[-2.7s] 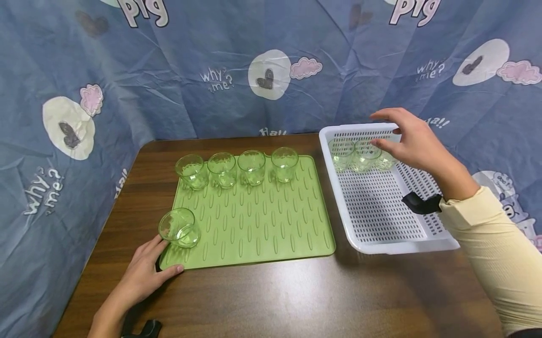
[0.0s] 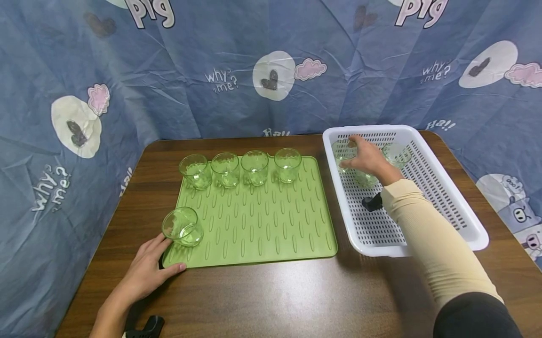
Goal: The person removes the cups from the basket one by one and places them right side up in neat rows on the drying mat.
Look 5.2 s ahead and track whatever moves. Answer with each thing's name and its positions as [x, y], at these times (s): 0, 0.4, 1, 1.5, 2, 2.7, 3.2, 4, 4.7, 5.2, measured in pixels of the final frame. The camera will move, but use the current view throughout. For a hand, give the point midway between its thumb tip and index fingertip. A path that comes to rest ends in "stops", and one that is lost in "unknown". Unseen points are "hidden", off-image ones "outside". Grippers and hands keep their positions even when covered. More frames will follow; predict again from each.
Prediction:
clear green glass cup: [346, 156] [346, 156] [346, 156] [355, 137] [357, 132] [335, 130] [303, 136] [251, 161] [225, 214] [222, 220]
right hand: [336, 151] [336, 152] [336, 150] [345, 131] [347, 125] [327, 124] [294, 133] [243, 160] [217, 209] [213, 214]

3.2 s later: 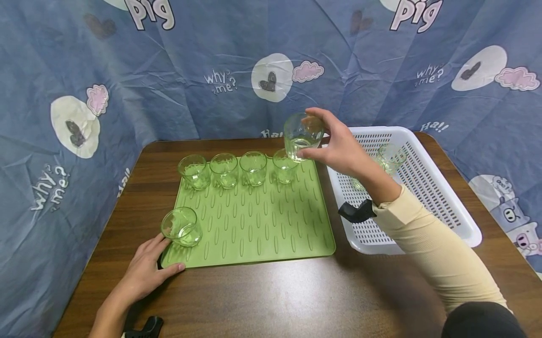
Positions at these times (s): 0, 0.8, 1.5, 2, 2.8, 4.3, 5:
clear green glass cup: [302, 136] [251, 161] [225, 214] [221, 220] [220, 226] stops
right hand: [293, 133] [242, 159] [216, 209] [212, 214] [211, 221] [224, 209] [293, 170]

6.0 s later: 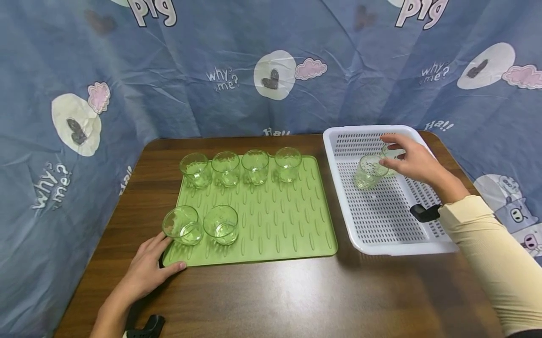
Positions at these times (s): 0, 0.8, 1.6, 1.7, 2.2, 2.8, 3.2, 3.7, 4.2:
clear green glass cup: [369, 173] [369, 173] [369, 173] [369, 172] [360, 170] [358, 170] [359, 170] [365, 160] [378, 139]
right hand: [370, 150] [365, 157] [363, 162] [362, 162] [353, 164] [351, 165] [351, 166] [357, 155] [371, 135]

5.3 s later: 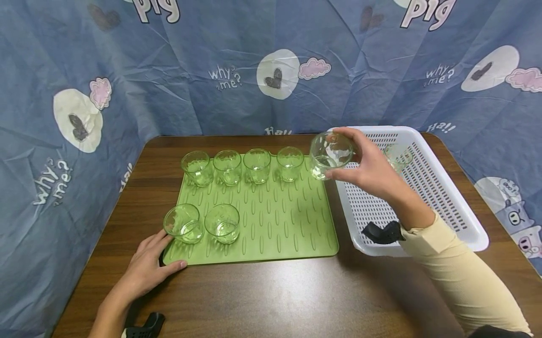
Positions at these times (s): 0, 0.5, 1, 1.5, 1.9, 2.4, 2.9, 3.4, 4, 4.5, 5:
clear green glass cup: [330, 155] [288, 186] [266, 205] [261, 217] [260, 221] stops
right hand: [320, 152] [280, 184] [258, 203] [252, 213] [251, 217] [249, 217] [250, 217] [253, 216] [269, 213] [326, 171] [373, 137]

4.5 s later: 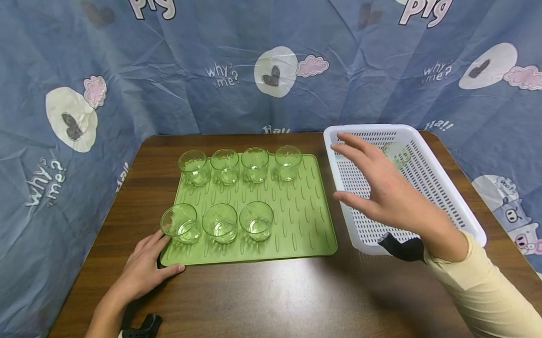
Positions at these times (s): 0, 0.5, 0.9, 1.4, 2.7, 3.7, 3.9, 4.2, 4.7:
clear green glass cup: [394, 157] [394, 157] [394, 157] [394, 157] [387, 159] [386, 159] [385, 159] [388, 143] [373, 139]
right hand: [325, 170] [372, 136] [384, 132] [379, 146] [377, 149] [377, 150] [376, 149] [379, 133] [363, 133]

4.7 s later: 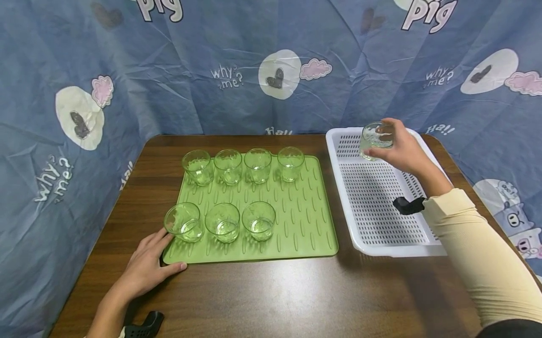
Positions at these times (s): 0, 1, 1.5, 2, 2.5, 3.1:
clear green glass cup: [376, 141] [333, 160] [305, 188] [297, 205] [298, 217] hidden
right hand: [365, 135] [320, 156] [292, 183] [285, 199] [288, 212] unknown

